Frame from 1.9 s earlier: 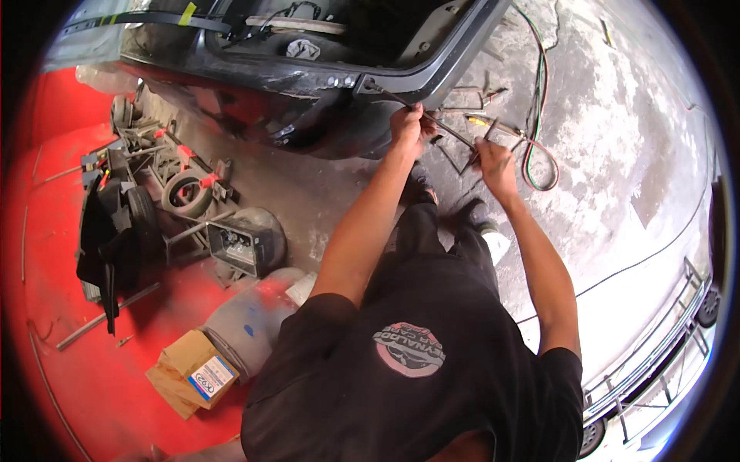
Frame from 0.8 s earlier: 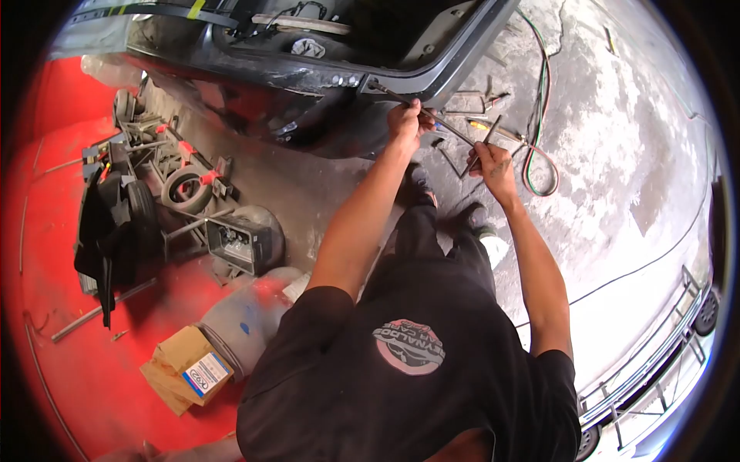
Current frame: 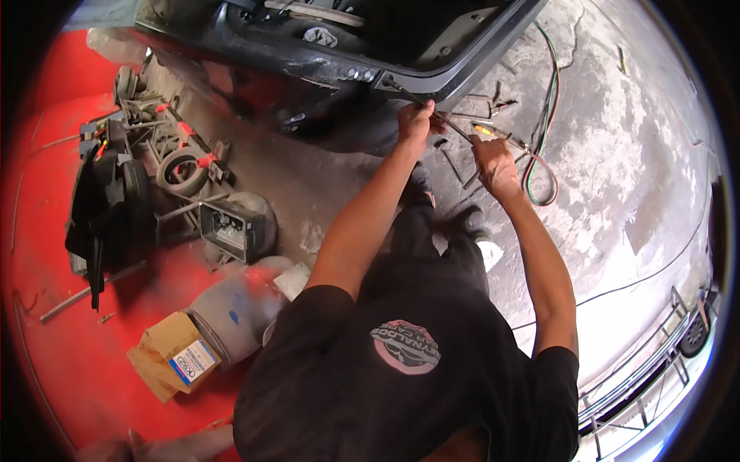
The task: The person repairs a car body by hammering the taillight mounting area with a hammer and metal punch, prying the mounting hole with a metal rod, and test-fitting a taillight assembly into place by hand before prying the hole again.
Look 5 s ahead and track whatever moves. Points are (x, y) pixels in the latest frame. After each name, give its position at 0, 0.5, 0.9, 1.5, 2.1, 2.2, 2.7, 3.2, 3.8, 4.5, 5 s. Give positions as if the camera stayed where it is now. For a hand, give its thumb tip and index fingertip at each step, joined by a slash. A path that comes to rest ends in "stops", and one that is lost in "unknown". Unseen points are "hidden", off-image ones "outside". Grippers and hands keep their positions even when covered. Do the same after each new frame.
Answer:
metal T-handle socket wrench: (451, 125) (449, 121) (443, 113) (520, 255) (536, 248) (536, 251) (506, 233) (508, 246) (547, 275) (509, 246) (495, 246)
left hand: (431, 101)/(435, 107) (430, 103)/(436, 109) (415, 121)/(419, 125) (360, 120)/(332, 112) (367, 121)/(340, 99) (368, 119)/(341, 98) (368, 117)/(344, 99) (355, 102)/(351, 104) (340, 115)/(343, 102) (351, 119)/(342, 104) (307, 157)/(299, 146)
right hand: (478, 154)/(472, 138) (476, 145)/(474, 136) (477, 146)/(475, 137) (528, 273)/(525, 275) (538, 279)/(539, 273) (535, 280)/(536, 274) (504, 255)/(505, 248) (512, 276)/(511, 268) (545, 295)/(547, 289) (503, 268)/(501, 258) (483, 266)/(481, 264)

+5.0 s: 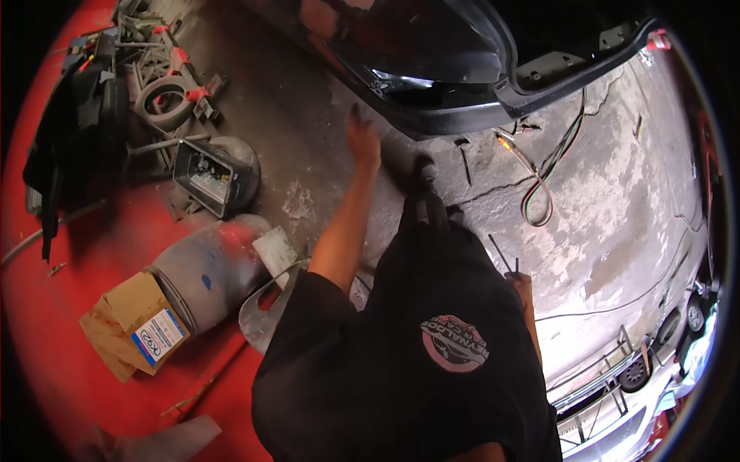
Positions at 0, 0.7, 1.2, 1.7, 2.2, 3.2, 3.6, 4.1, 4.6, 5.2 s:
metal T-handle socket wrench: (502, 255) (501, 247) (492, 214) (485, 187) stops
red and black taillight assembly: (329, 287) (329, 287) (329, 287) (329, 287) (329, 287) (315, 285) (307, 286) (322, 274) (440, 267) (471, 261)
left hand: (374, 121)/(367, 105) (382, 62)/(371, 31) outside outside (341, 191)/(341, 177) (336, 297)/(326, 302) (331, 301)/(323, 302) (341, 305)/(320, 296) (409, 289)/(402, 259) (301, 234)/(344, 184)
right hand: (510, 277)/(507, 274) (501, 269)/(499, 267) (482, 225)/(482, 225) (443, 233)/(443, 229) (456, 247)/(454, 241) (342, 281)/(340, 277) (344, 278)/(344, 279) (352, 257)/(350, 256) (498, 246)/(475, 243) (543, 244)/(521, 227)

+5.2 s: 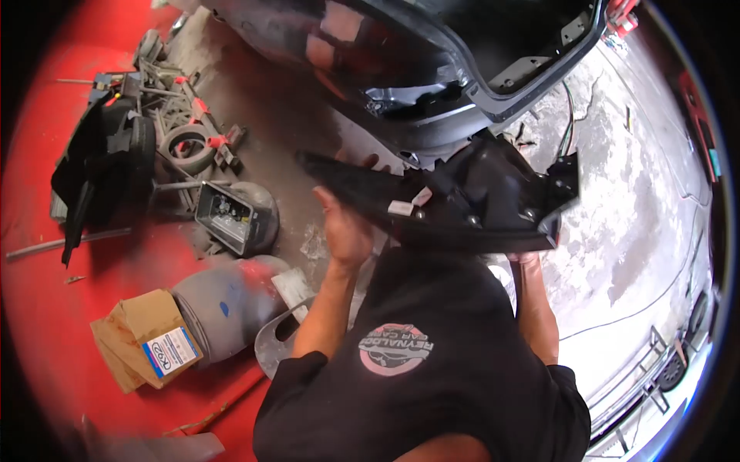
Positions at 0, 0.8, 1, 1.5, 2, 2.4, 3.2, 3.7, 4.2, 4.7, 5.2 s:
red and black taillight assembly: (457, 206) (395, 109) (397, 108) (394, 99) (402, 100) (414, 107) (414, 100) (409, 98) (407, 98) (403, 95) (396, 95)
left hand: (308, 188)/(343, 157) (338, 93)/(355, 99) (338, 91)/(352, 95) (336, 86)/(348, 93) (340, 80)/(345, 90) (338, 79)/(343, 90) (340, 77)/(346, 81) (346, 74)/(351, 76) (339, 74)/(346, 74) (365, 74)/(363, 73) (358, 76)/(361, 77)
right hand: (539, 215)/(513, 203) (492, 122)/(468, 122) (490, 117)/(468, 115) (483, 107)/(461, 106) (486, 108)/(463, 117) (482, 96)/(463, 108) (465, 105)/(483, 105) (468, 106)/(477, 95) (462, 105)/(479, 92) (447, 110)/(476, 97) (442, 113)/(469, 92)

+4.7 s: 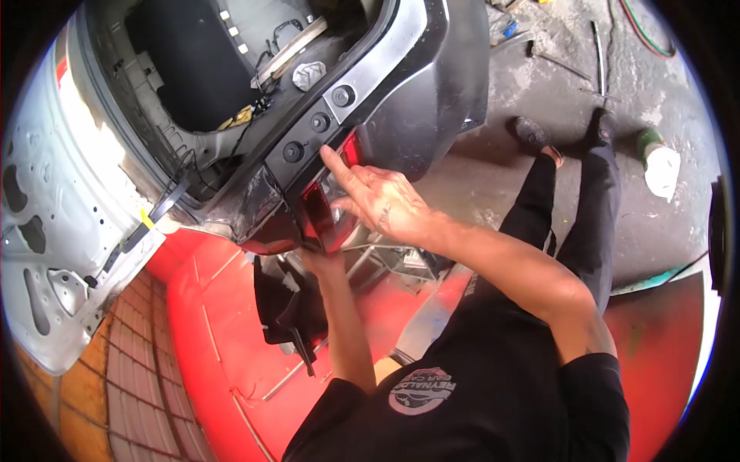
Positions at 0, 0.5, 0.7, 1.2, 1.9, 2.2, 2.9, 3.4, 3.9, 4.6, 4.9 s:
red and black taillight assembly: (324, 206) (321, 206) (322, 205) (320, 205) (316, 204) (317, 204) (320, 207) (311, 224) (318, 213) (323, 206) (325, 200)
left hand: (288, 233)/(297, 208) (293, 229)/(301, 212) (294, 231)/(304, 210) (312, 218)/(297, 205) (310, 209)/(295, 195) (309, 210)/(298, 194) (295, 237)/(298, 210) (293, 249)/(293, 223) (303, 259)/(299, 240) (323, 247)/(295, 243) (328, 246)/(291, 237)
right hand: (340, 207)/(330, 147) (344, 211)/(322, 153) (347, 212)/(320, 159) (355, 209)/(318, 161) (345, 210)/(318, 159) (349, 204)/(319, 161) (347, 192)/(319, 141) (346, 190)/(316, 138) (347, 196)/(321, 138) (362, 202)/(343, 146) (371, 179)/(361, 124)

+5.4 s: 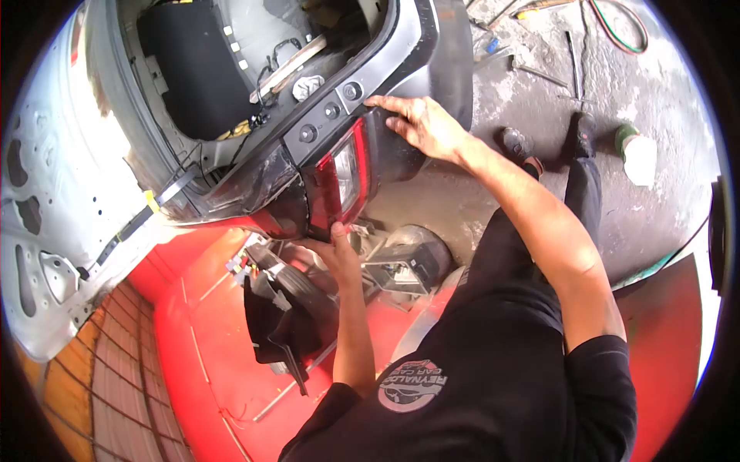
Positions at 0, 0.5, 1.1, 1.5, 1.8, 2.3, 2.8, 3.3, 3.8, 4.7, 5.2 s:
metal T-handle socket wrench: (573, 67) (573, 67) (573, 67) (573, 67) (573, 67) (573, 67) (573, 67) (580, 68) (604, 138) (553, 202) (575, 155)
left hand: (336, 220)/(293, 236) (335, 222)/(290, 235) (334, 231)/(289, 238) (360, 150)/(353, 129) (360, 68)/(366, 85) (445, 112)/(456, 117) (502, 161)/(505, 171) (497, 175)/(495, 172) (510, 193)/(512, 186) (385, 198)/(394, 191) (405, 162)/(416, 151)
right hand: (389, 123)/(368, 100) (394, 135)/(366, 108) (477, 154)/(472, 152) (504, 157)/(495, 155) (510, 171)/(501, 168) (521, 164)/(516, 145) (570, 111)/(573, 107) (577, 92)/(583, 91) (596, 149)/(597, 152) (649, 294)/(640, 261) (676, 213)/(654, 188)

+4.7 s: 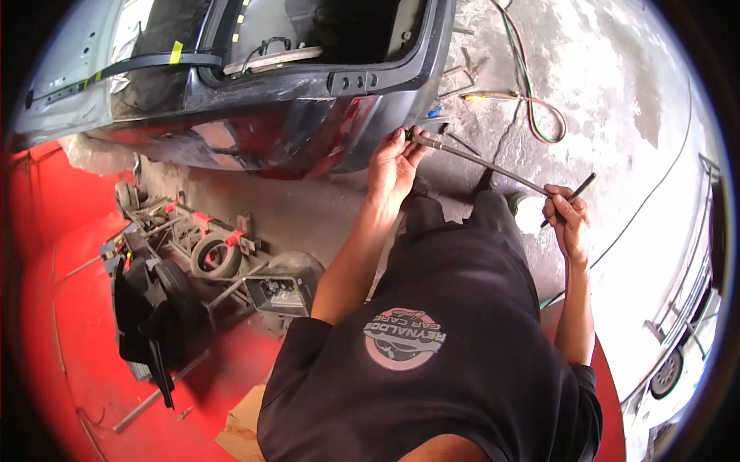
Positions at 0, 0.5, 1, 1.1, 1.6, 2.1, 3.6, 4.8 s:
metal T-handle socket wrench: (491, 167) (517, 147) (460, 109) (453, 103) (438, 88) (436, 83) (451, 101) (446, 96)
left hand: (399, 134)/(407, 131) (423, 115)/(429, 114) (373, 93)/(365, 88) (374, 93)/(362, 86) (380, 94)/(357, 85) (385, 97)/(345, 86) (414, 81)/(421, 90) (406, 78)/(417, 89)
right hand: (558, 196)/(547, 189) (563, 169)/(550, 163) (510, 124)/(496, 122) (502, 115)/(488, 113) (485, 92)/(472, 96) (485, 86)/(473, 88) (498, 120)/(499, 110) (491, 98)/(489, 114)

